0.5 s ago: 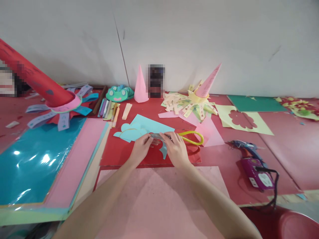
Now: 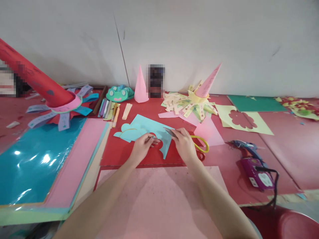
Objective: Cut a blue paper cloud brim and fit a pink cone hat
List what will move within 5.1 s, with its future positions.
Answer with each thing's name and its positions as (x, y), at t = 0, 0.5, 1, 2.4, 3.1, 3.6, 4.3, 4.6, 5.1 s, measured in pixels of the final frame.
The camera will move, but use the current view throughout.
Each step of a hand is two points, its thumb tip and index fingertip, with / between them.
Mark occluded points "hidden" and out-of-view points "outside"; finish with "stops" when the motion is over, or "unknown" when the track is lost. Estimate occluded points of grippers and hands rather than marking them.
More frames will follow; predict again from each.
scissors with yellow and red handles: (188, 138) (193, 138) (192, 134) stops
left hand: (156, 136)/(155, 140) (155, 136)/(155, 140) (156, 137)/(156, 141) (155, 137)/(155, 139) (156, 138)/(156, 141) (157, 140)/(162, 139) (160, 144)/(161, 136) (161, 146)/(162, 137) (152, 135)/(155, 133)
right hand: (175, 135)/(169, 129) (180, 133)/(175, 127) (179, 132)/(174, 125) (167, 136)/(164, 135) (159, 142)/(158, 142) (160, 142)/(156, 144) (159, 147)/(161, 148) (159, 149)/(161, 150) (176, 137)/(173, 141)

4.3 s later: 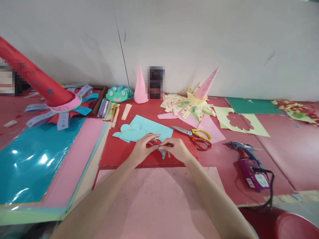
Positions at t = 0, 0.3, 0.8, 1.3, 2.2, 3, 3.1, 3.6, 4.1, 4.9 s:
left hand: (159, 144)/(161, 137) (160, 146)/(161, 137) (151, 135)/(154, 134) (150, 133)/(154, 135) (148, 141)/(146, 130) (151, 143)/(149, 132) stops
right hand: (158, 147)/(160, 148) (159, 149)/(160, 150) (175, 137)/(172, 141) (194, 126)/(191, 118) (170, 134)/(168, 130) (166, 132)/(165, 133) (168, 132)/(167, 133) (176, 131)/(174, 132) (176, 132)/(173, 134) (168, 134)/(167, 134)

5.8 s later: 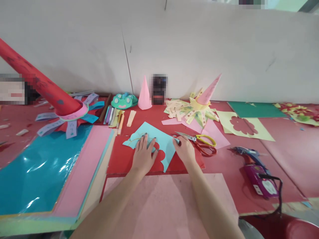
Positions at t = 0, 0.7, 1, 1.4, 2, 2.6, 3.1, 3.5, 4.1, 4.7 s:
folded blue paper sheet with scalloped hole: (158, 133) (158, 133) (158, 133) (159, 135) (167, 119) (167, 126) (160, 124) (160, 125) (209, 111) (221, 122)
left hand: (156, 149)/(155, 138) (156, 149)/(155, 138) (156, 149)/(155, 138) (156, 149)/(155, 138) (156, 148)/(152, 136) (142, 134)/(133, 127) (141, 136)/(137, 130) (138, 135)/(138, 131) (136, 134)/(135, 126) (136, 135)/(136, 127)
right hand: (174, 139)/(174, 142) (175, 140)/(175, 139) (173, 143)/(175, 140) (172, 144)/(174, 144) (188, 133)/(187, 132) (185, 134)/(185, 133) (183, 135)/(182, 134) (182, 135)/(181, 133) (207, 132)/(210, 132) (210, 136)/(214, 132)

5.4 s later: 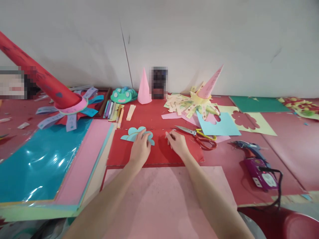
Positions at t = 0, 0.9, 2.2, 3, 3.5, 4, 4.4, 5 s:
blue paper cloud cutout: (137, 135) (154, 138) (157, 137) (147, 128) (146, 125) (147, 125) (150, 126) (154, 125)
left hand: (147, 141)/(152, 135) (158, 147)/(157, 134) (160, 145)/(159, 134) (147, 130)/(147, 142) (147, 130)/(151, 140) (149, 130)/(153, 141) (152, 131)/(155, 142) (144, 129)/(147, 135)
right hand: (168, 131)/(169, 139) (166, 134)/(165, 137) (165, 134)/(163, 131) (171, 128)/(166, 132) (165, 133)/(162, 137) (163, 135)/(163, 137) (164, 134)/(164, 136) (173, 127)/(168, 133)

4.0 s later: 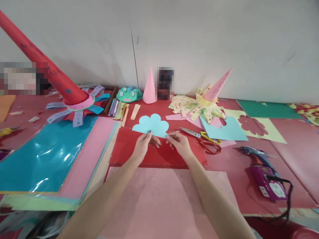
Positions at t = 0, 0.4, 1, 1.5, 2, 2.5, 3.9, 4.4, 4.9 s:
blue paper cloud cutout: (152, 125) (155, 126) (159, 125) (158, 125) (158, 125) (156, 128) (160, 129) (163, 125) (168, 132)
left hand: (153, 130)/(156, 141) (156, 131)/(158, 143) (147, 128)/(151, 135) (150, 130)/(152, 136) (150, 129)/(151, 135) (160, 135)/(159, 140) (155, 132)/(154, 131) (153, 132)/(158, 131) (156, 141)/(161, 128)
right hand: (167, 136)/(167, 137) (168, 134)/(167, 137) (177, 128)/(172, 134) (170, 132)/(170, 133) (172, 131)/(170, 134) (167, 136)/(168, 137) (169, 137)/(167, 132) (176, 129)/(171, 127) (173, 132)/(174, 128)

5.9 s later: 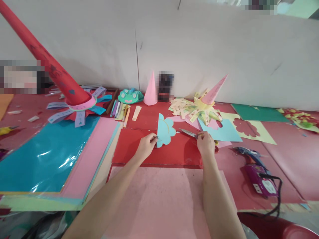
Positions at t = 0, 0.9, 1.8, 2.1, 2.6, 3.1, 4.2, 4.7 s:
scissors with yellow and red handles: (198, 137) (195, 139) (208, 128) (189, 128) (193, 134) (192, 134) (193, 131) (189, 133)
right hand: (201, 137)/(198, 134) (180, 136)/(183, 136) (220, 123)/(207, 123) (188, 126)/(184, 123) (194, 127)/(188, 130) (195, 127)/(190, 130) (190, 130)/(183, 126) (194, 132)/(181, 125)

